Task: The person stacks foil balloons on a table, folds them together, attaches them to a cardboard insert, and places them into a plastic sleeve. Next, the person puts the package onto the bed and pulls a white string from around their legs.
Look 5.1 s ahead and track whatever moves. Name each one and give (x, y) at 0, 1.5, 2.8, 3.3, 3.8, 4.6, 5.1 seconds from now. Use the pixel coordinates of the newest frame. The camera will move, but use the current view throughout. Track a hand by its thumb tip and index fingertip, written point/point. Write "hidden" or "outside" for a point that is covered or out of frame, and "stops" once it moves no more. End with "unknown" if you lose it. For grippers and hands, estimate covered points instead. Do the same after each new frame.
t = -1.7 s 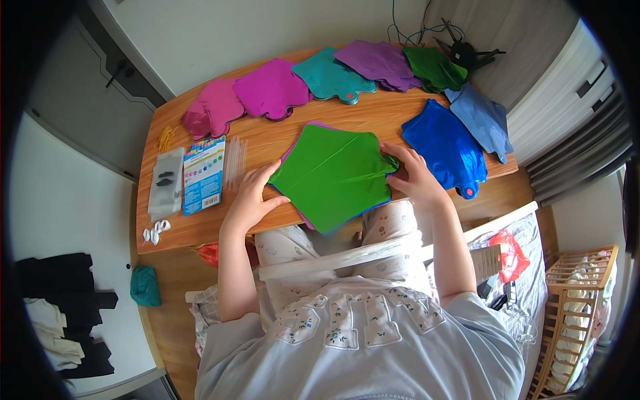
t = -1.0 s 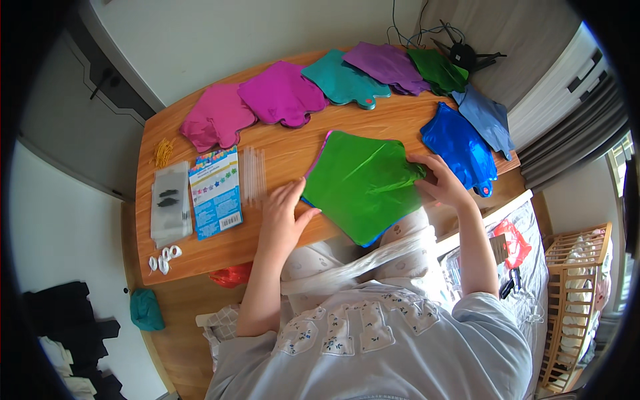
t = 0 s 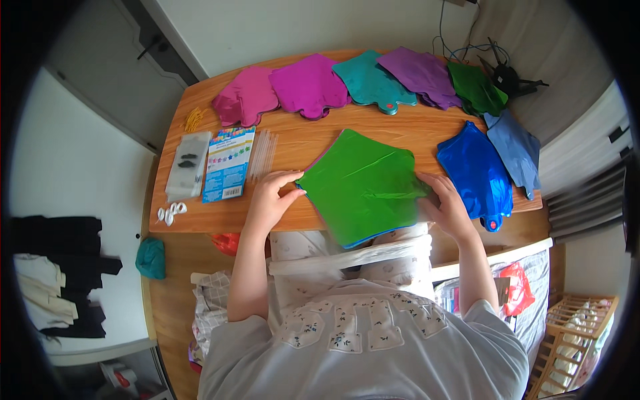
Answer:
left hand: (303, 192)/(301, 172) (319, 231)/(323, 198) (295, 199)/(298, 168) (291, 198)/(295, 177) (294, 197)/(298, 173) (289, 190)/(292, 176) (291, 189)/(291, 181)
right hand: (425, 201)/(421, 174) (416, 225)/(425, 200) (415, 200)/(409, 165) (416, 196)/(409, 167) (416, 193)/(411, 160) (421, 194)/(414, 165) (421, 194)/(412, 169)

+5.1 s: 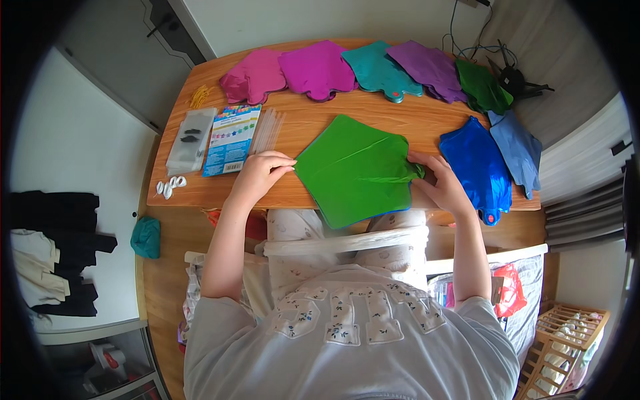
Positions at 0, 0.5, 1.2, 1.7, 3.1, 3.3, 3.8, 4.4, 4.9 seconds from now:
green and pink foil balloon stack: (356, 169) (354, 171) (355, 172) (356, 172) (343, 214) (343, 209) (342, 187) (339, 189) (347, 187)
left hand: (291, 168)/(292, 161) (288, 169)/(291, 160) (307, 220)/(306, 198) (322, 224)/(306, 193) (299, 239)/(279, 206) (295, 232)/(277, 199) (296, 205)/(286, 174) (294, 211)/(277, 181) (305, 220)/(292, 187)
right hand: (420, 182)/(413, 156) (420, 181)/(414, 155) (421, 212)/(424, 191) (409, 219)/(416, 193) (390, 254)/(412, 210) (389, 254)/(407, 212) (382, 234)/(397, 202) (388, 231)/(398, 208) (402, 218)/(407, 195)

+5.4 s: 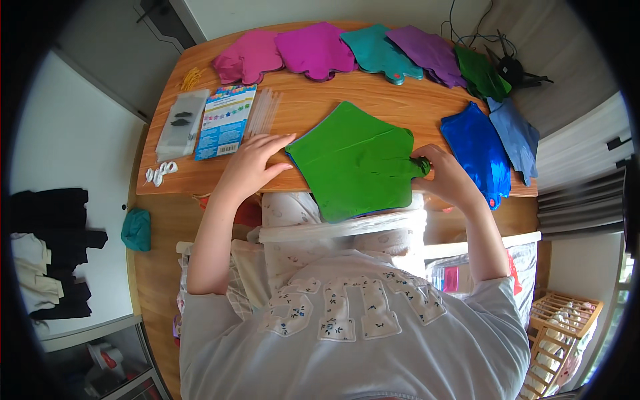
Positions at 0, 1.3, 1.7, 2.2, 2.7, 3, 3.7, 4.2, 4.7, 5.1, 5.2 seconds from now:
green and pink foil balloon stack: (353, 162) (359, 162) (357, 161) (356, 160) (357, 148) stops
left hand: (287, 163)/(291, 136) (287, 158)/(289, 150) (290, 187)/(298, 156) (317, 202)/(331, 188) (329, 176)/(327, 172) (329, 164)/(325, 170) (330, 159)/(315, 176) (330, 162)/(318, 165) (380, 211)/(376, 173) (376, 211)/(370, 173) (374, 212)/(370, 175)
right hand: (417, 181)/(416, 158) (419, 180)/(424, 161) (422, 177)/(421, 165) (412, 179)/(401, 177) (397, 181)/(398, 168) (399, 171)/(396, 163) (399, 166)/(391, 153) (397, 166)/(389, 155) (396, 167)/(387, 156) (395, 169)/(387, 157) (393, 172)/(389, 151)

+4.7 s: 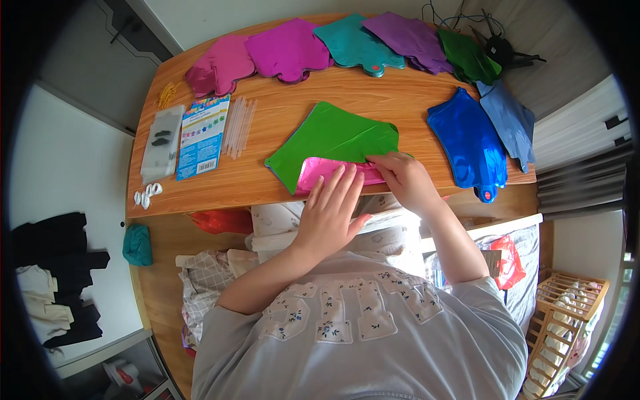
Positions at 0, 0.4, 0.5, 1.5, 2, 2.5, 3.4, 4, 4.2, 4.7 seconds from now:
green and pink foil balloon stack: (335, 149) (336, 149) (334, 150) (338, 150) (340, 150) (338, 147) (338, 165) stops
left hand: (368, 215)/(360, 176) (364, 214)/(354, 176) (362, 215)/(354, 178) (359, 214)/(356, 177) (363, 210)/(359, 178) (364, 209)/(358, 180) (349, 215)/(347, 186) (332, 212)/(328, 192) stops
right hand: (382, 167)/(371, 156) (380, 169)/(371, 157) (378, 173)/(373, 151) (403, 182)/(403, 159) (333, 114)/(337, 97) (340, 106)/(332, 102) (356, 175)/(344, 168) (355, 185)/(338, 172) (359, 188)/(344, 176) (363, 193)/(345, 180)

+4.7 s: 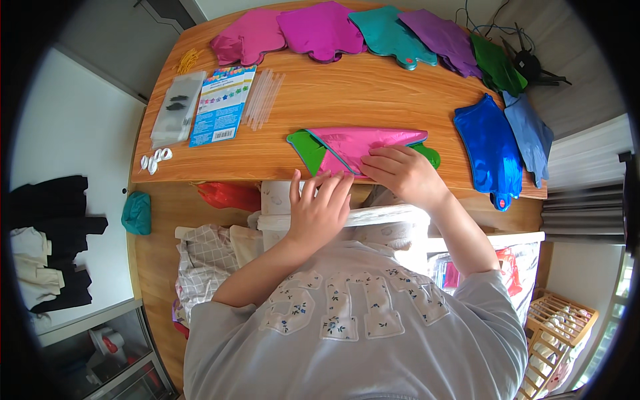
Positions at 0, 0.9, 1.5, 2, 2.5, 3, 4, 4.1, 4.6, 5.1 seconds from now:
green and pink foil balloon stack: (361, 151) (363, 151) (366, 149) (364, 147) (364, 148) (363, 145) (355, 200) (357, 202) (354, 212) (357, 184)
left hand: (344, 197)/(350, 178) (352, 171)/(348, 154) (354, 160)/(355, 130) (353, 159)/(353, 129) (351, 161)/(353, 129) (352, 160)/(345, 119) (338, 207)/(352, 189) (339, 206)/(350, 191) (334, 213)/(340, 200) (332, 212)/(326, 196)
right hand: (383, 181)/(367, 166) (381, 181)/(369, 167) (377, 178)/(369, 168) (370, 147)/(372, 126) (389, 144)/(404, 121) (378, 171)/(381, 141) (378, 214)/(375, 208) (379, 215)/(376, 209) (377, 225)/(373, 220) (374, 212)/(385, 204)

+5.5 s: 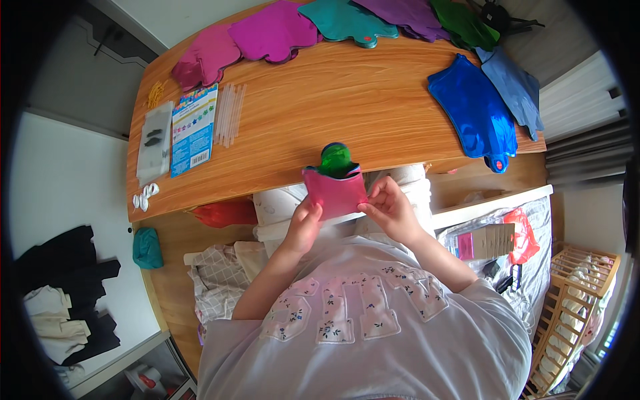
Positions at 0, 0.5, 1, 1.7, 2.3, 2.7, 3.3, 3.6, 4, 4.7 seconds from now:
green and pink foil balloon stack: (335, 186) (326, 185) (328, 183) (342, 172) (329, 189) (323, 201) (347, 263) (354, 284) (356, 285) (346, 240)
left hand: (316, 201)/(326, 189) (299, 188)/(324, 172) (291, 185)/(326, 168) (303, 182)/(326, 191) (298, 193)/(274, 162) (291, 196)/(288, 189) (310, 255)/(313, 245) (318, 274)/(323, 271) (320, 283)/(327, 276) (321, 246)/(334, 216)
right hand: (363, 205)/(374, 196) (362, 213)/(367, 203) (368, 210)/(387, 199) (374, 158)/(370, 173) (364, 173)/(357, 174) (353, 188)/(355, 186) (378, 244)/(368, 236) (380, 257)/(370, 255) (383, 257)/(378, 261) (376, 226)/(362, 208)

